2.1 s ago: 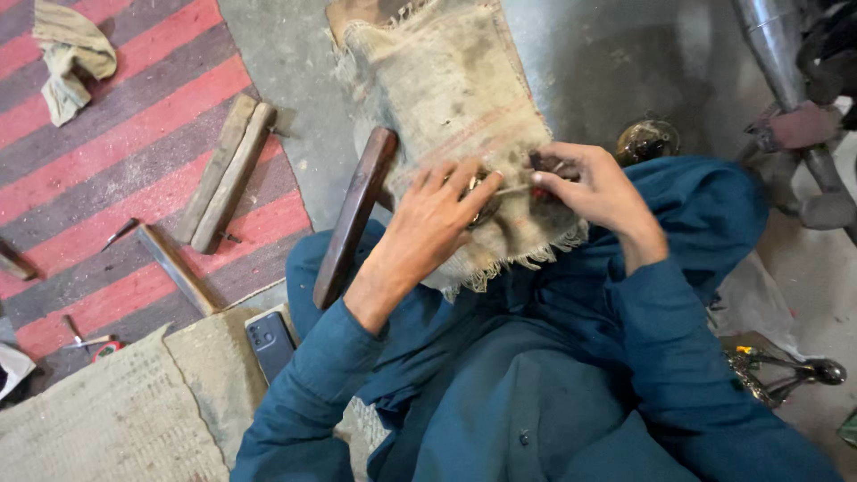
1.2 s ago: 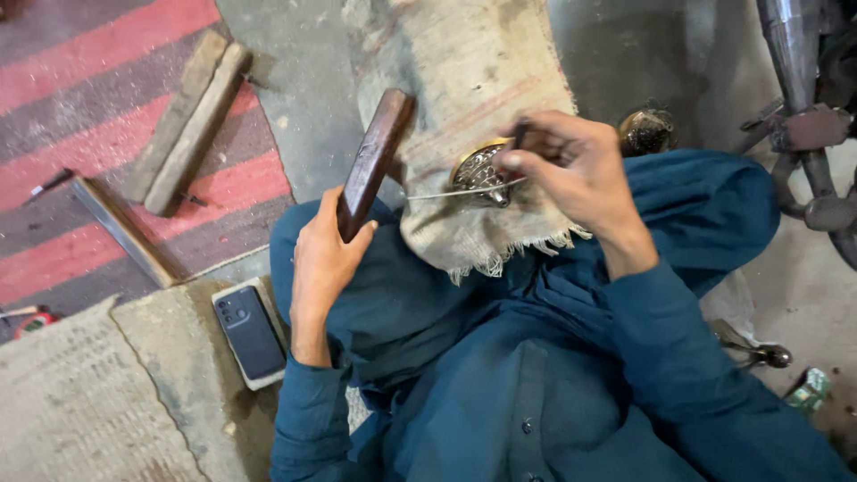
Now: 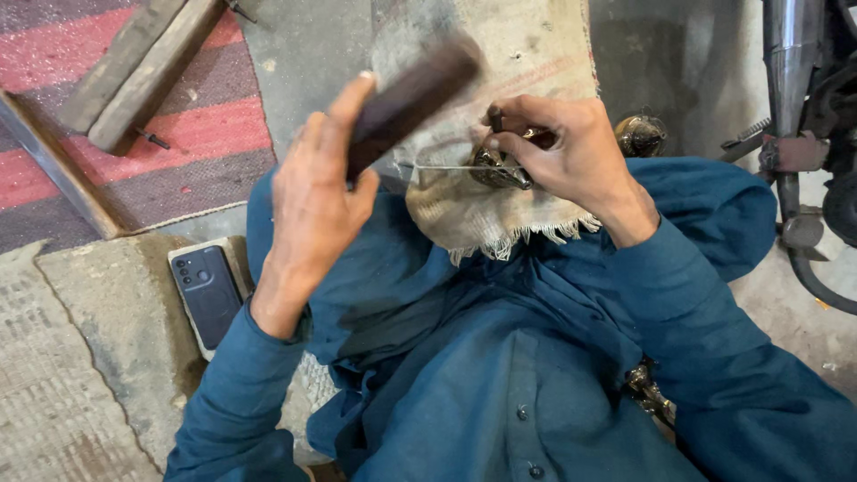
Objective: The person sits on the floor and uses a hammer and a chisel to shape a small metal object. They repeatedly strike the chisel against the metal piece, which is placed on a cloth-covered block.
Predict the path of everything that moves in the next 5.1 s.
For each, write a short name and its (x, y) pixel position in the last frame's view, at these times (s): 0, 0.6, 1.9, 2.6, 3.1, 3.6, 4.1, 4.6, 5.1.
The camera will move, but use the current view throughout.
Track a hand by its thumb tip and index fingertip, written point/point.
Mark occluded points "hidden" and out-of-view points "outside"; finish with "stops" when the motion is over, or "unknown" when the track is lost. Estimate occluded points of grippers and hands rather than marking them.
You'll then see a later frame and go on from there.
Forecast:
dark wooden mallet stick: (375, 131) (385, 136) (382, 116) (381, 121) (380, 107) (389, 81) (394, 98) (397, 95) (398, 87)
left hand: (371, 169)/(364, 76) (368, 174)/(390, 92) (358, 150)/(378, 68) (369, 169)/(373, 75) (351, 126)/(407, 48) (369, 143)/(384, 32) (364, 138)/(403, 39) (367, 135)/(410, 53) (360, 124)/(402, 40)

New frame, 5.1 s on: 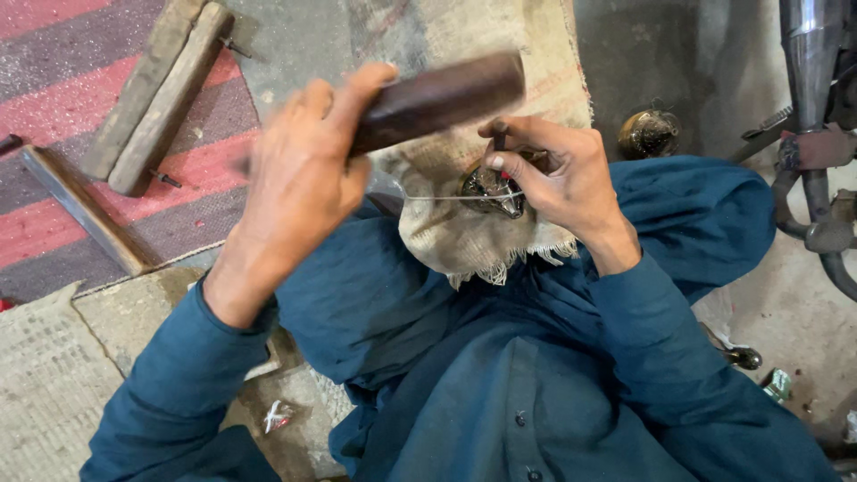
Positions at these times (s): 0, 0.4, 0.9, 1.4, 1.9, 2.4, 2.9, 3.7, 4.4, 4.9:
dark wooden mallet stick: (384, 119) (373, 113) (379, 128) (395, 76) (394, 72) (356, 102) (388, 82) (342, 99) (373, 77) (414, 57)
left hand: (353, 155)/(384, 73) (346, 140)/(383, 60) (363, 178)/(370, 86) (369, 144)/(389, 35) (376, 146)/(380, 35) (344, 96)/(395, 46) (367, 143)/(382, 44) (332, 106)/(387, 48) (356, 81)/(438, 25) (373, 115)/(407, 12)
right hand: (497, 157)/(489, 127) (494, 163)/(488, 132) (506, 157)/(505, 119) (496, 167)/(496, 140) (495, 163)/(499, 131) (495, 161)/(496, 128) (490, 163)/(489, 129) (494, 159)/(491, 128) (488, 169)/(491, 143) (490, 164)/(494, 140)

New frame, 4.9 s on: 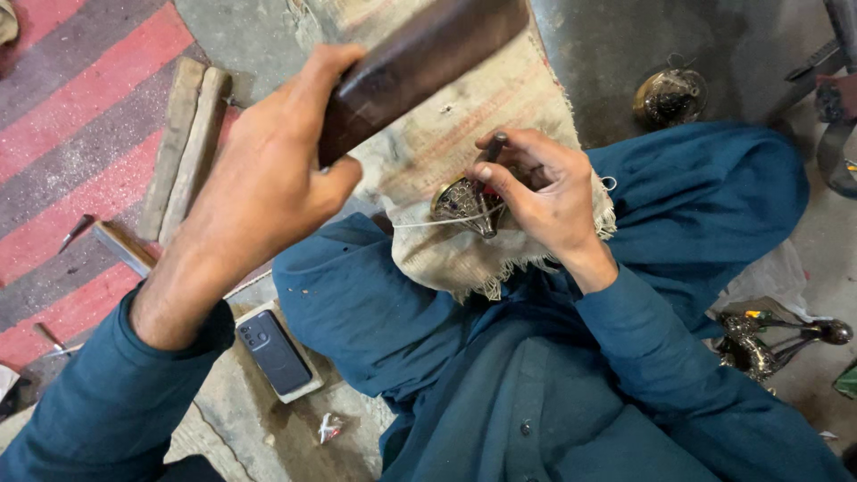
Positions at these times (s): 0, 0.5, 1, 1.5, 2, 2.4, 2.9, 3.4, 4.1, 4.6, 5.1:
dark wooden mallet stick: (372, 94) (379, 93) (333, 127) (336, 108) (364, 106) (335, 113) (374, 85) (341, 103) (379, 88) (395, 78) (356, 109)
left hand: (347, 155)/(353, 56) (353, 153)/(367, 63) (319, 117)/(369, 73) (314, 123)/(361, 59) (331, 160)/(343, 70) (320, 120)/(389, 69) (331, 137)/(360, 35) (329, 97)/(385, 51) (338, 136)/(377, 54) (352, 144)/(369, 39) (320, 118)/(380, 67)

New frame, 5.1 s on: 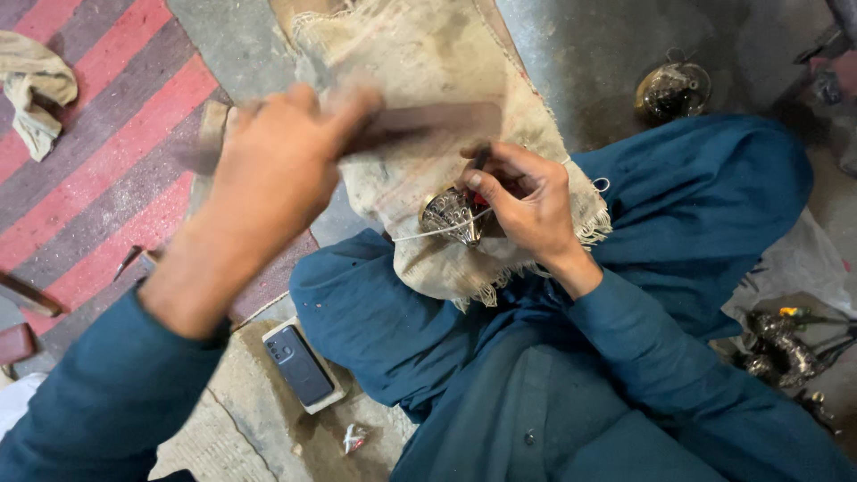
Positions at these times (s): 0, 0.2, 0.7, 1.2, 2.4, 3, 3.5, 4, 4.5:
dark wooden mallet stick: (341, 134) (317, 159) (454, 340) (454, 340) (425, 353) (349, 249) (338, 239) (340, 234) (336, 218)
small metal chisel: (478, 167) (499, 154) (538, 167) (540, 186) (465, 171) (466, 171) (477, 164) stops
engraved brass cone: (451, 216) (451, 216) (451, 216) (464, 202) (469, 212) stops
left hand: (321, 144)/(372, 92) (301, 199)/(324, 135) (448, 303)/(448, 270) (482, 205)/(430, 163) (436, 372)/(428, 326) (390, 255)/(348, 206) (367, 244)/(350, 181) (371, 237)/(344, 175) (369, 233)/(346, 176)
right hand: (473, 179)/(469, 155) (496, 161)/(491, 143) (537, 177)/(529, 158) (548, 195)/(535, 174) (468, 184)/(456, 157) (472, 177)/(457, 151) (478, 177)/(463, 152) stops

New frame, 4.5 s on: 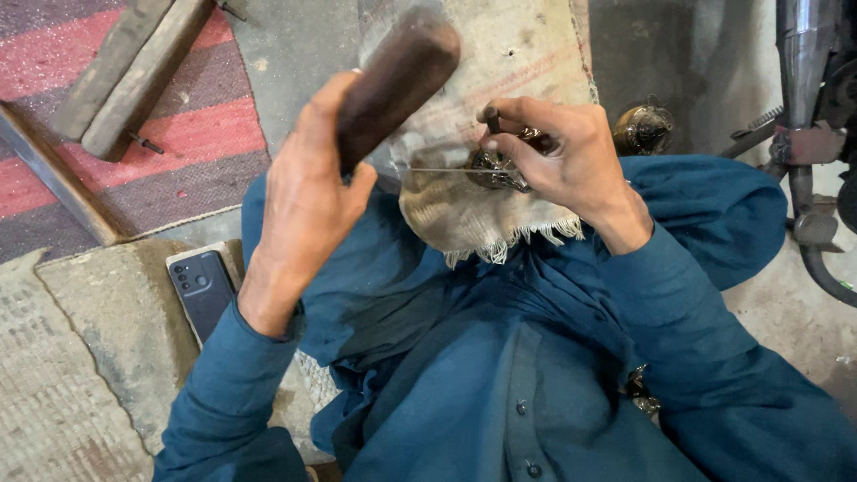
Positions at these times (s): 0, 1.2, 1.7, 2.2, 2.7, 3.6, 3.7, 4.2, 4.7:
dark wooden mallet stick: (364, 120) (368, 118) (386, 95) (370, 105) (391, 79) (382, 75) (388, 72) (409, 61) (423, 55)
left hand: (353, 165)/(365, 86) (359, 167)/(352, 67) (362, 136)/(392, 37) (357, 151)/(391, 44) (347, 122)/(392, 42) (353, 143)/(357, 32) (355, 143)/(361, 31) (342, 117)/(404, 33) (373, 122)/(409, 17)

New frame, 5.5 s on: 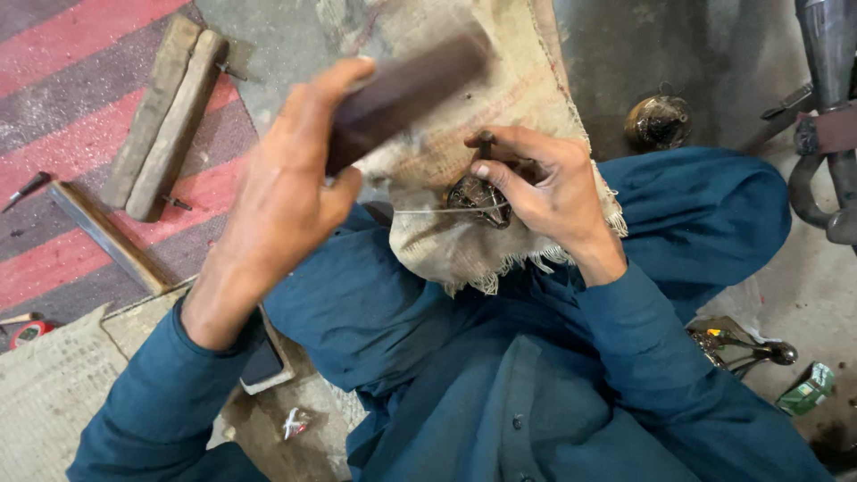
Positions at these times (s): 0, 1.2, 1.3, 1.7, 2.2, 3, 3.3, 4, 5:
dark wooden mallet stick: (364, 120) (334, 117) (371, 99) (377, 76) (330, 122) (352, 108) (315, 121) (351, 114) (382, 84)
left hand: (354, 156)/(364, 69) (332, 128)/(383, 56) (330, 137)/(387, 61) (353, 153)/(375, 30) (339, 125)/(385, 52) (324, 117)/(374, 66) (315, 115)/(373, 67) (342, 121)/(409, 52) (357, 117)/(409, 28)

